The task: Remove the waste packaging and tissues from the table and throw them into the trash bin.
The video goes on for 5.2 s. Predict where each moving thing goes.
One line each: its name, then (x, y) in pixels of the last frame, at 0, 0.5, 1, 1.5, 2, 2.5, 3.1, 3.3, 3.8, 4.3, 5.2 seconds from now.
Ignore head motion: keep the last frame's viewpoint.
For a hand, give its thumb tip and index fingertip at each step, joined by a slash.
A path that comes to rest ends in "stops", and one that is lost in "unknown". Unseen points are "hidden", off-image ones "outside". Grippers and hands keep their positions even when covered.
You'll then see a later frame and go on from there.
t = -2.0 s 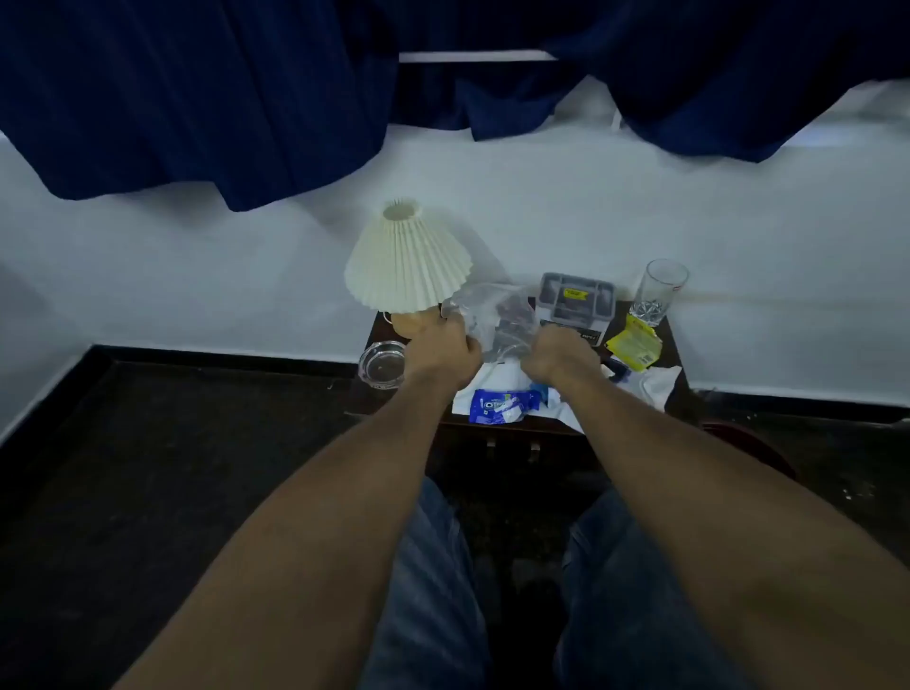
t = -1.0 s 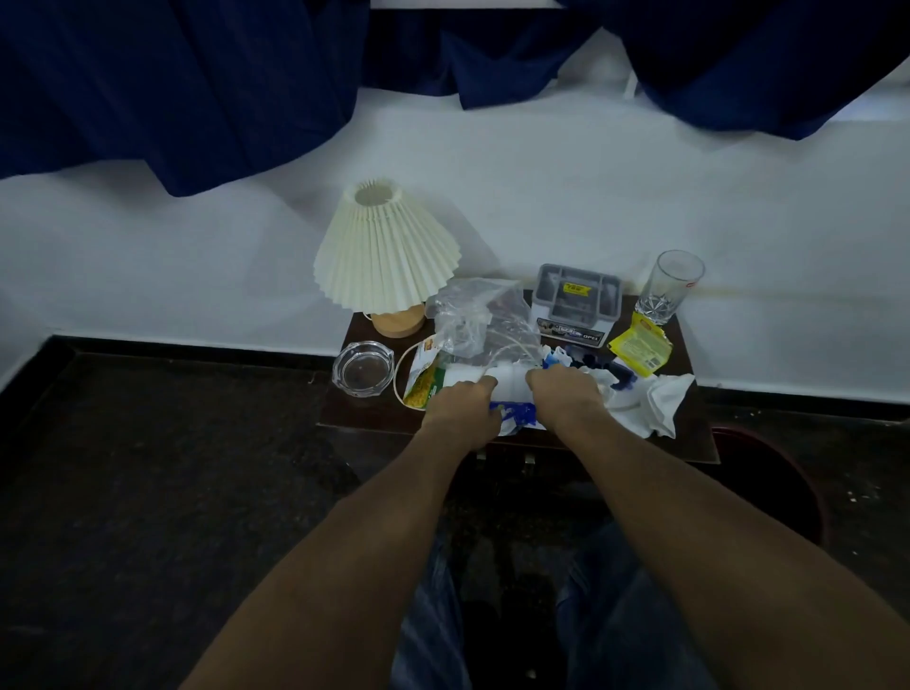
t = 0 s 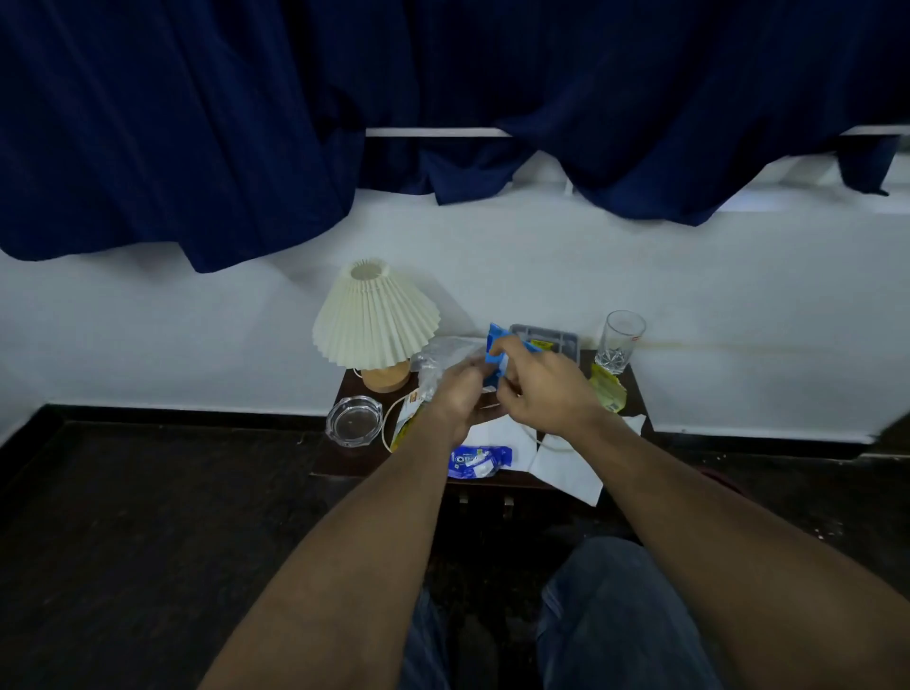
light blue wrapper: (500, 350) (514, 346) (519, 348) (605, 368) (688, 500) (667, 543) stops
dark blue wrapper: (479, 461) (479, 461) (479, 461) (479, 461) (479, 461) (479, 461) (479, 461) (463, 462) (461, 461) (465, 456) (597, 387)
left hand: (493, 365)/(510, 364) (504, 358)/(515, 357) (517, 361)/(519, 357) (600, 365)/(610, 374) (662, 426)/(654, 425) (605, 407)/(612, 412) (449, 429)/(453, 430) (446, 435)/(451, 436) (441, 433)/(446, 442) (433, 426)/(443, 435) (595, 387)/(584, 382)
right hand: (504, 380)/(495, 350) (531, 363)/(530, 333) (543, 348)/(536, 347) (618, 378)/(620, 371) (715, 495)/(721, 513) (738, 473)/(730, 477) (481, 469)/(487, 438) (484, 497)/(480, 444) (485, 474)/(481, 456) (489, 460)/(480, 453) (609, 399)/(616, 385)

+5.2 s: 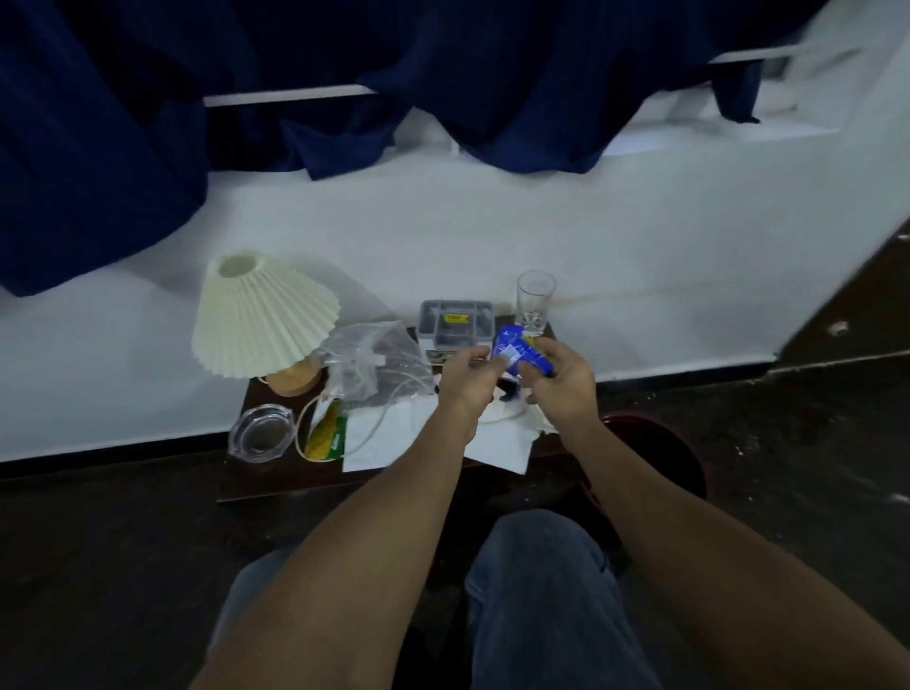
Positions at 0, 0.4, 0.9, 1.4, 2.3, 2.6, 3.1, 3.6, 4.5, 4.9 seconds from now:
dark blue wrapper: (519, 353) (658, 439) (614, 487) stops
green, yellow and white packet: (326, 430) (326, 430) (326, 430) (326, 430) (324, 423) (325, 410) (335, 398) (357, 407) (356, 413) (378, 369)
left hand: (505, 356)/(495, 353) (536, 381)/(526, 379) (499, 377)/(498, 381) (379, 389)/(381, 390) (304, 437)/(308, 433) (312, 437)/(325, 440) (328, 398)/(336, 420) (345, 409)/(348, 395) (344, 412)/(354, 406) (367, 369)/(371, 361)
right hand: (520, 367)/(527, 350) (663, 439)/(684, 453) (665, 462)/(667, 473) (445, 357)/(440, 363) (326, 430)/(331, 433) (314, 424)/(334, 424) (334, 403)/(330, 414) (360, 412)/(367, 416) (369, 364)/(383, 385) (377, 371)/(370, 370)

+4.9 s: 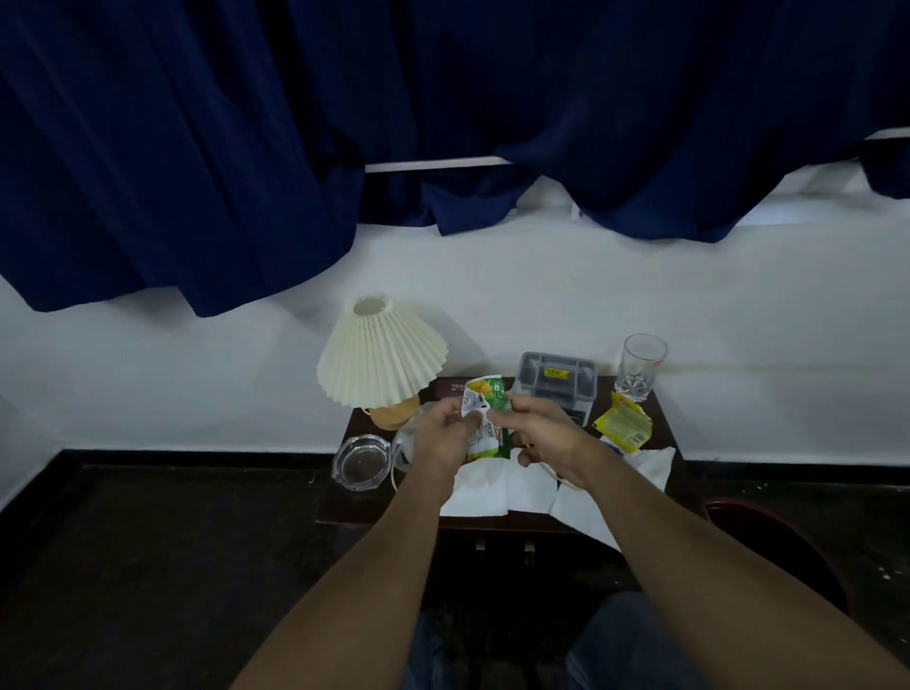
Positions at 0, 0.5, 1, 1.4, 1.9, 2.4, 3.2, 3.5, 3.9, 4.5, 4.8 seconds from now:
green, yellow and white packet: (486, 417) (568, 422) (719, 492) (759, 564) (713, 593) (713, 593) (713, 593) (713, 593) (713, 593) hidden hidden
large crumpled white tissue: (654, 467) (654, 467) (654, 467) (654, 467) (654, 467) (643, 461) (636, 423) (681, 454) (772, 558) hidden hidden
left hand: (476, 415)/(481, 408) (558, 408)/(561, 407) (677, 440)/(640, 428) (644, 439)/(643, 448) (601, 421)/(600, 425) (572, 428)/(578, 431) (624, 424)/(625, 426) (673, 435)/(671, 442) (644, 453)/(631, 448) (597, 450)/(588, 444) (589, 445)/(585, 441)
right hand: (488, 418)/(481, 416) (597, 427)/(567, 415) (736, 498)/(738, 497) (757, 571)/(769, 583) (792, 549)/(794, 557) (642, 480)/(662, 466) (628, 432)/(634, 394) (693, 460)/(694, 452) (752, 554)/(783, 582) (636, 427)/(646, 414) (649, 432)/(649, 428)

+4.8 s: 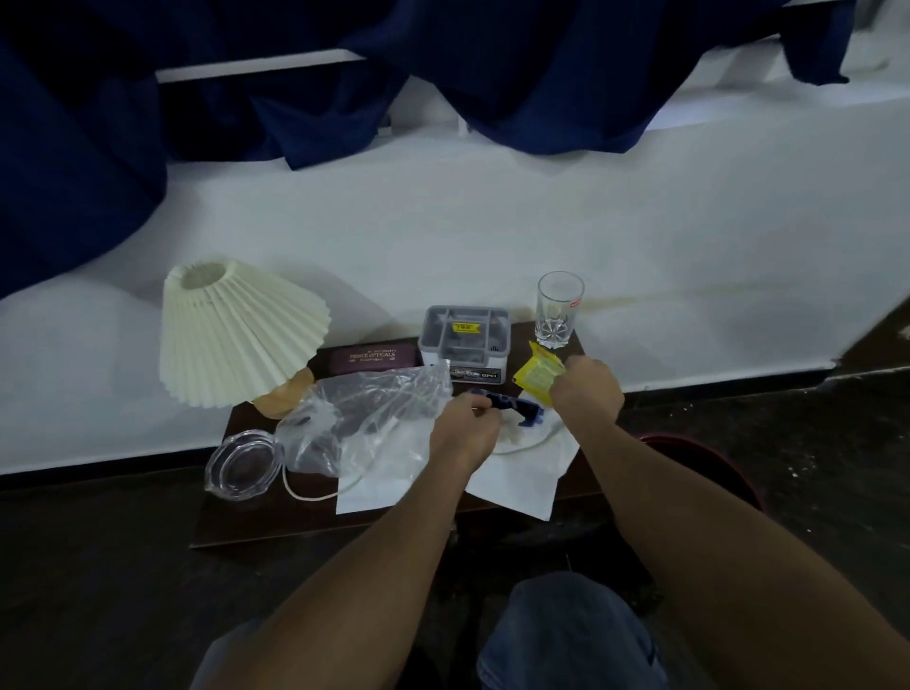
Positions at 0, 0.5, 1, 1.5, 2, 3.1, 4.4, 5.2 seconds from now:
yellow packet: (539, 374) (534, 345) (558, 357) (693, 469) hidden hidden hidden hidden
small crumpled tissue scraps: (507, 426) (507, 426) (507, 426) (507, 426) (507, 426) (493, 411) hidden hidden
clear plastic bag: (361, 418) (361, 418) (361, 418) (361, 418) (361, 418) (361, 418) (361, 418) (434, 369)
left hand: (499, 411)/(496, 405) (531, 369)/(543, 389) (557, 360)/(576, 371) (542, 401)/(531, 397) (485, 435)/(486, 419) (473, 404)/(467, 404) (496, 373)/(500, 371) (359, 384)/(347, 373)
right hand: (568, 383)/(569, 378) (575, 358)/(577, 356) (580, 383)/(582, 373) (688, 474)/(693, 492) (621, 413)/(615, 405) (504, 416)/(512, 423) (535, 401)/(532, 406) (483, 371)/(494, 387)

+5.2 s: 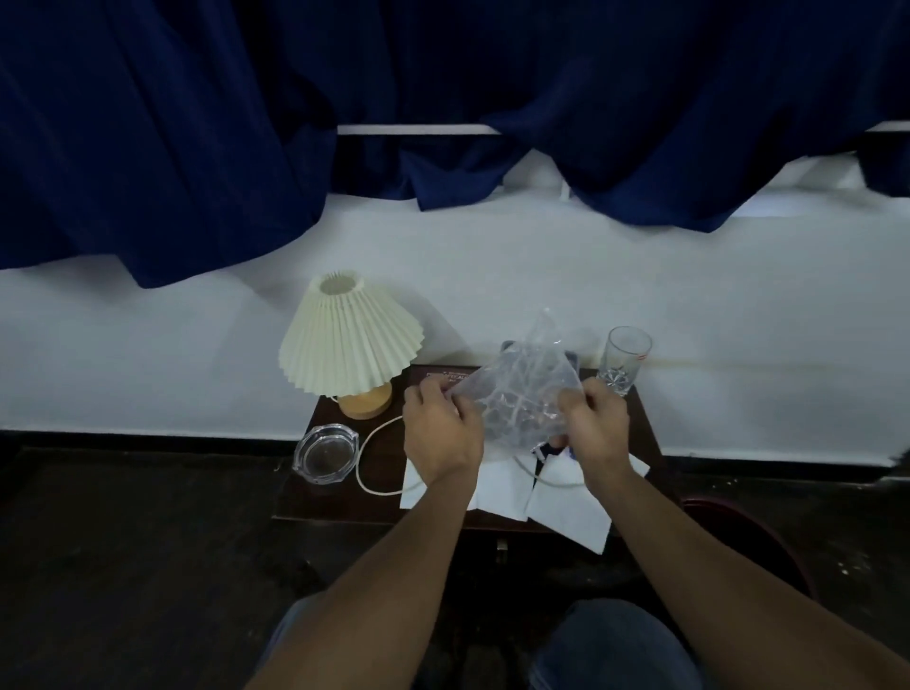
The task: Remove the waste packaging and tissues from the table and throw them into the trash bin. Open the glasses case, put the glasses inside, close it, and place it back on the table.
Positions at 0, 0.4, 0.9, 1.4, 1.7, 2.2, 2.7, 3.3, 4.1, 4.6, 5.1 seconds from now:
clear plastic bag: (518, 393) (584, 395) (643, 409) (765, 549) (717, 586) (690, 596) stops
maroon glasses case: (444, 376) (444, 376) (444, 376) (444, 376) (444, 376) (444, 376) (444, 376) (444, 376) (423, 375) (460, 405) (491, 407)
left hand: (456, 394)/(445, 383) (545, 354)/(548, 403) (638, 415)/(650, 404) (772, 521)/(694, 479) (730, 489)/(692, 466) (546, 435)/(545, 421) (489, 459)/(493, 448) (456, 432)/(458, 430) (426, 417)/(431, 413) (438, 405)/(455, 408) (457, 424)/(469, 411)
right hand: (566, 399)/(573, 416) (639, 396)/(650, 404) (662, 446)/(676, 409) (758, 565)/(787, 573) (737, 565)/(790, 584) (592, 442)/(588, 441) (554, 460)/(551, 445) (476, 398)/(473, 387) (436, 389)/(439, 363) (451, 415)/(465, 396) (504, 371)/(504, 380)

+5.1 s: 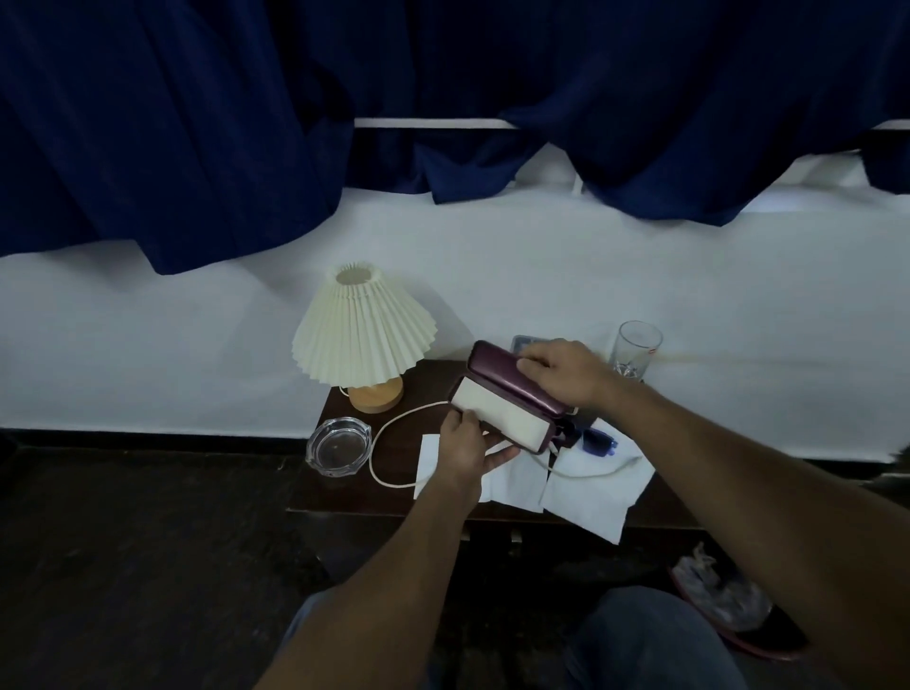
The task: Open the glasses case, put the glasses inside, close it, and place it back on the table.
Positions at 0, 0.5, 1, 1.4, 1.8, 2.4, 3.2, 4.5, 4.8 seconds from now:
maroon glasses case: (509, 397) (493, 436) (491, 436) (490, 426) (498, 416) (499, 394) (508, 388) (493, 396) (482, 401)
blue sunglasses: (586, 438) (586, 438) (564, 429) (583, 418) (572, 402) (509, 402) (489, 407) hidden hidden
left hand: (474, 414)/(485, 402) (458, 454)/(469, 452) (459, 455)/(466, 455) (461, 447)/(466, 445) (465, 435)/(471, 433) (477, 420)/(482, 419) (482, 417)/(491, 411) (465, 394)/(484, 400) (459, 398)/(467, 407)
right hand: (522, 360)/(521, 370) (600, 412)/(595, 422) (581, 432)/(587, 424) (600, 430)/(608, 432) (571, 410)/(577, 399) (513, 404)/(512, 396) (509, 411)/(514, 405) (507, 408)/(518, 380) (499, 407)/(504, 406)

